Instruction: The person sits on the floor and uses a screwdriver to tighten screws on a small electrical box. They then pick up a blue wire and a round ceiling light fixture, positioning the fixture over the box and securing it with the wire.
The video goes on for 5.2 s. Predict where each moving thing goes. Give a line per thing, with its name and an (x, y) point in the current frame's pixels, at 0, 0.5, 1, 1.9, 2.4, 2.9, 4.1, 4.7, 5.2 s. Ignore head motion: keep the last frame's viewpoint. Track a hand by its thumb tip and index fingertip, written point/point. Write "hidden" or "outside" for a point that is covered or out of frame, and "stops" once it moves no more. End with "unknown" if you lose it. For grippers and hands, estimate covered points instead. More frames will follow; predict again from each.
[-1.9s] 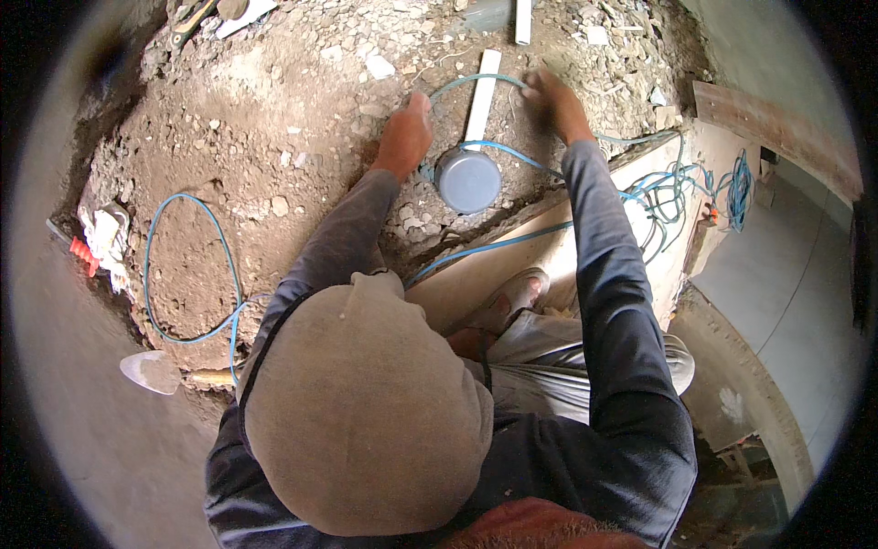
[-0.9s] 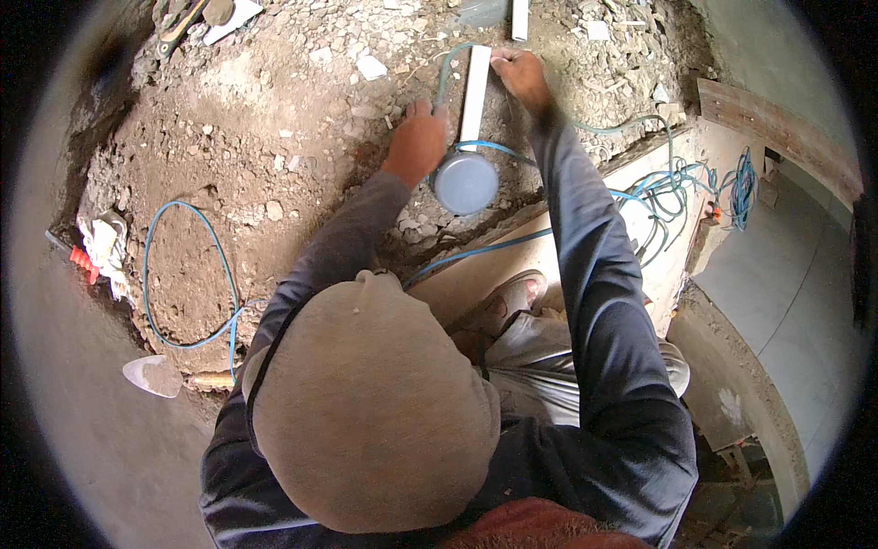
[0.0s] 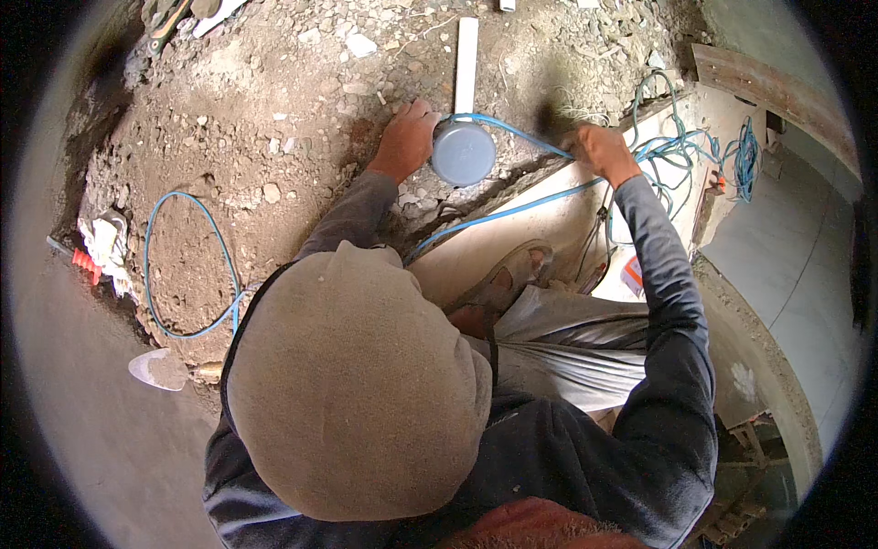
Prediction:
blue cable: (508, 129) (473, 117) (435, 116) (433, 120) (429, 127) (431, 129) (435, 149) (433, 31) (444, 29)
left hand: (431, 128)/(437, 119) (415, 144)/(423, 128) (420, 151)/(414, 141) (418, 135)/(419, 129) (416, 153)/(422, 142) (392, 140)/(401, 130) (416, 145)/(413, 154) (414, 145)/(405, 144) (425, 144)/(427, 116)
right hand: (579, 142)/(580, 142) (522, 140)/(516, 130) (509, 116)/(507, 101) (503, 157)/(503, 159) (460, 192)/(464, 196) (418, 187)/(434, 184) (489, 227)/(502, 225) (561, 28)/(562, 32) (527, 56)/(520, 50)

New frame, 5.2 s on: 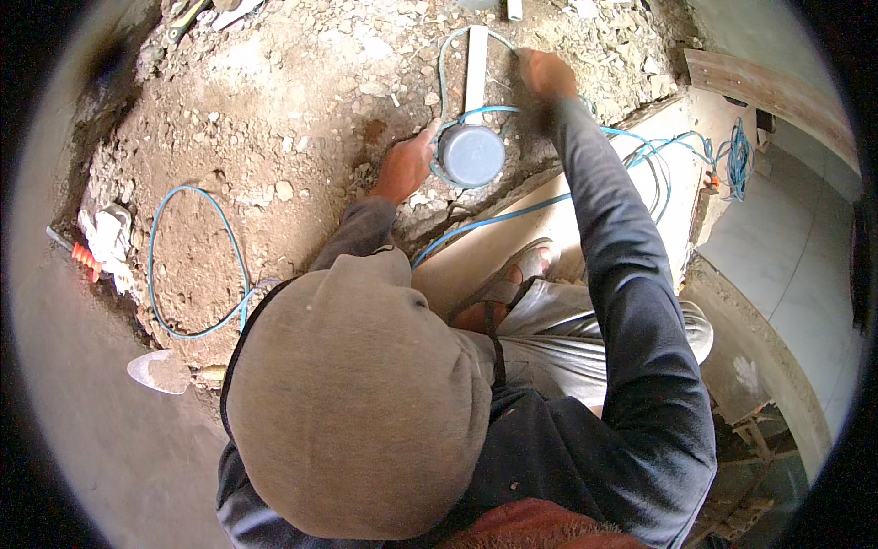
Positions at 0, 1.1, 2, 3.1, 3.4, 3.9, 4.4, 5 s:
blue cable: (450, 37) (450, 120) (440, 125) (451, 124) (453, 120) (477, 120) (470, 115) (456, 119)
left hand: (433, 147)/(434, 120) (439, 112)/(449, 99) (434, 175)/(422, 171) (450, 188)/(425, 138) (436, 170)/(434, 126) (445, 167)/(437, 153) (467, 189)/(461, 178) (440, 151)/(430, 130)
right hand: (527, 62)/(520, 58) (487, 110)/(486, 100) (487, 124)/(494, 118) (497, 134)/(497, 132) (500, 134)/(502, 132) (567, 137)/(560, 127) (520, 135)/(519, 127) (529, 123)/(524, 114)

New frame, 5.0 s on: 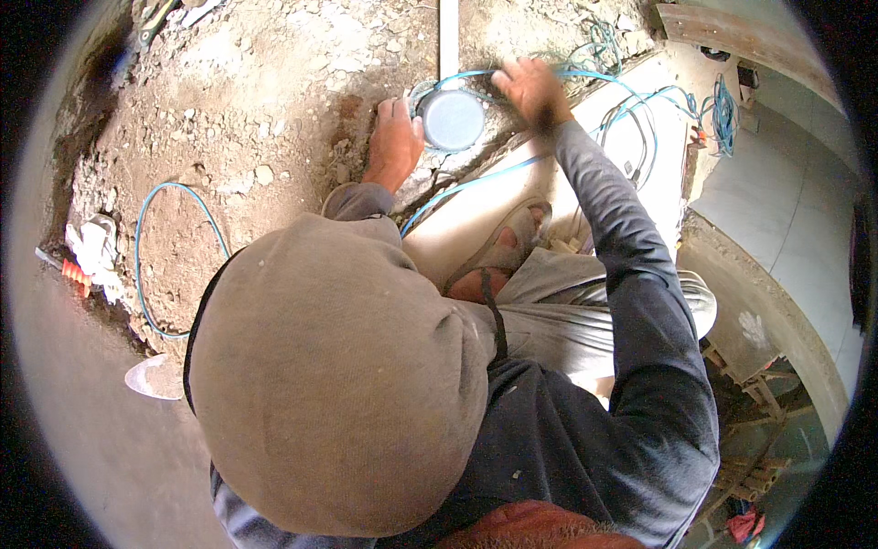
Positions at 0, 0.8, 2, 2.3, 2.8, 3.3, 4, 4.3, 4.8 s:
blue cable: (434, 86) (429, 89) (457, 83) (456, 82) (485, 127) (426, 2) (414, 23) (411, 48) (440, 45)
left hand: (419, 120)/(408, 100) (411, 128)/(413, 101) (425, 163)/(415, 177) (427, 157)/(421, 176) (395, 118)/(401, 145) (402, 88)/(410, 115) (406, 96)/(406, 125) (416, 112)/(411, 140) (412, 106)/(406, 90)
right hand: (508, 85)/(502, 77) (490, 133)/(492, 127) (543, 150)/(556, 150) (501, 128)/(503, 111) (608, 201)/(607, 211) (526, 18)/(525, 10) (486, 28)/(484, 15) (436, 30)/(439, 14) outside

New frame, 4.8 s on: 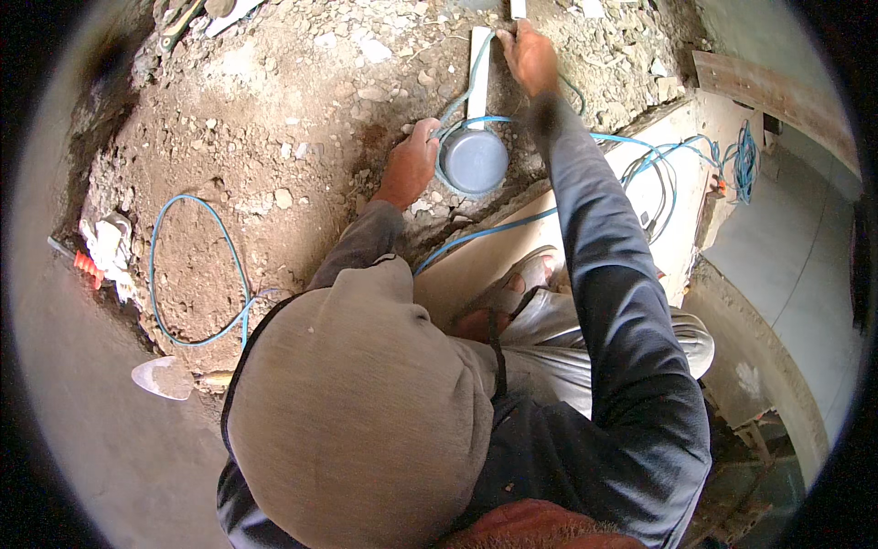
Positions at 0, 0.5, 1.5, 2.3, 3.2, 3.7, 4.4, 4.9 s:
blue cable: (471, 80) (469, 71) (457, 95) (465, 110) (473, 109) (461, 102) (448, 122) (442, 124)
left hand: (436, 141)/(432, 123) (441, 142)/(441, 123) (442, 180)/(433, 139) (440, 178)/(435, 136) (450, 190)/(433, 130) (449, 190)/(433, 131) (446, 178)/(427, 159) (429, 160)/(425, 168)
right hand: (500, 32)/(514, 32) (500, 23)/(499, 21) (515, 102)/(514, 95) (557, 97)/(549, 88) (514, 105)/(507, 77) (491, 93)/(491, 84) (505, 138)/(509, 140) (503, 150)/(505, 146)

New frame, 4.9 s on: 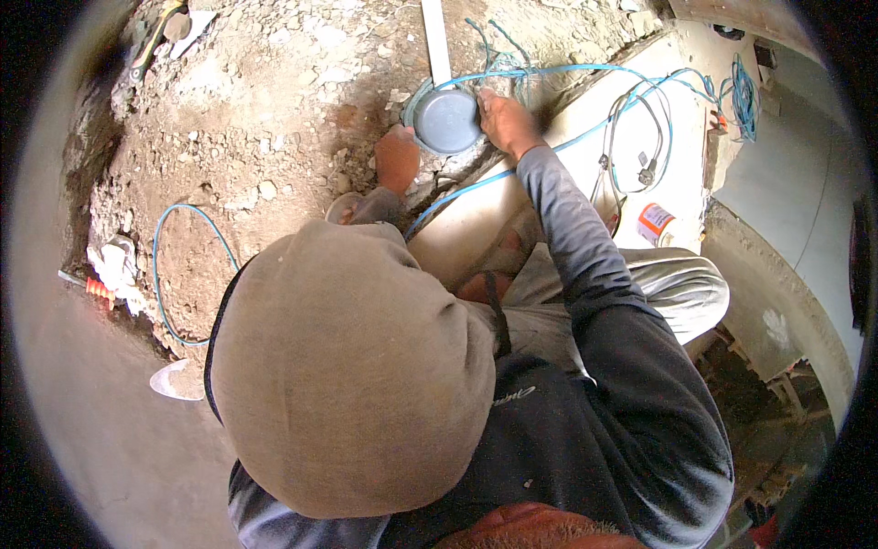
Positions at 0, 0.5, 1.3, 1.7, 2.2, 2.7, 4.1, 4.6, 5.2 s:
blue cable: (417, 93) (414, 94) (483, 92) (490, 112) (489, 108) (488, 96) (401, 145) (382, 83) (405, 51)
left hand: (410, 130)/(408, 140) (409, 130)/(404, 135) (460, 44)/(434, 47) (456, 44)/(434, 50) (463, 157)/(479, 142) (495, 162)/(519, 138) (363, 117)/(372, 123) (355, 67)/(357, 65) (425, 91)/(419, 90)
right hand: (482, 108)/(484, 104) (493, 121)/(498, 123) (458, 160)/(466, 156) (443, 176)/(448, 182) (476, 168)/(477, 168) (559, 208)/(565, 200) (427, 185)/(426, 179) (393, 115)/(408, 111) (421, 67)/(429, 68)

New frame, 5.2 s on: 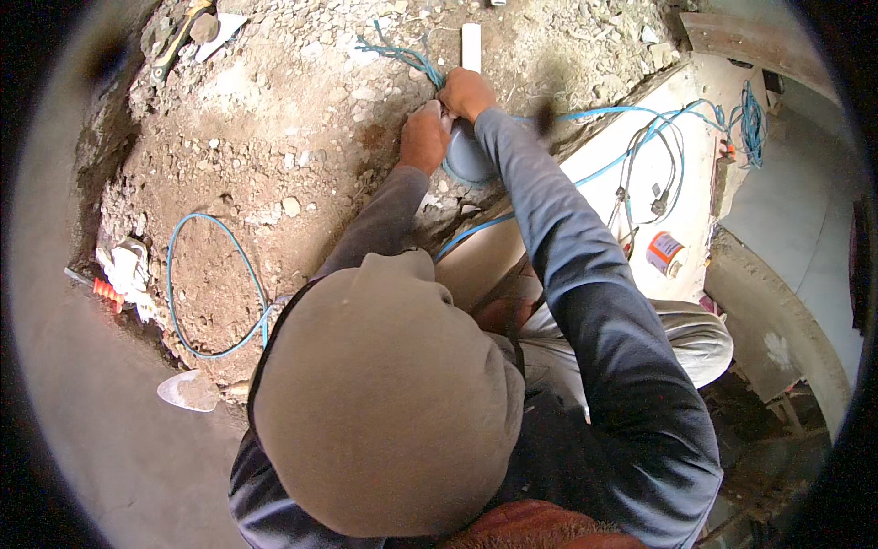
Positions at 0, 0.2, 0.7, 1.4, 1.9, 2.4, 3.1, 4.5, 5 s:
blue cable: (431, 74) (447, 82) (444, 69) (445, 71) (440, 128) (471, 120) (473, 119) (444, 128) (444, 128)
left hand: (451, 116)/(444, 115) (447, 109)/(441, 110) (455, 103)/(457, 99) (453, 99)/(456, 95) (462, 102)/(467, 101) (453, 98)/(452, 99) (448, 115)/(449, 105) (468, 178)/(432, 144) (356, 6)/outside
right hand: (446, 92)/(453, 92) (478, 62)/(483, 68) (491, 88)/(475, 75) (493, 88)/(478, 76) (481, 104)/(468, 92) (480, 100)/(483, 95) (488, 100)/(485, 99) (464, 67)/(490, 76) (455, 68)/(479, 79)

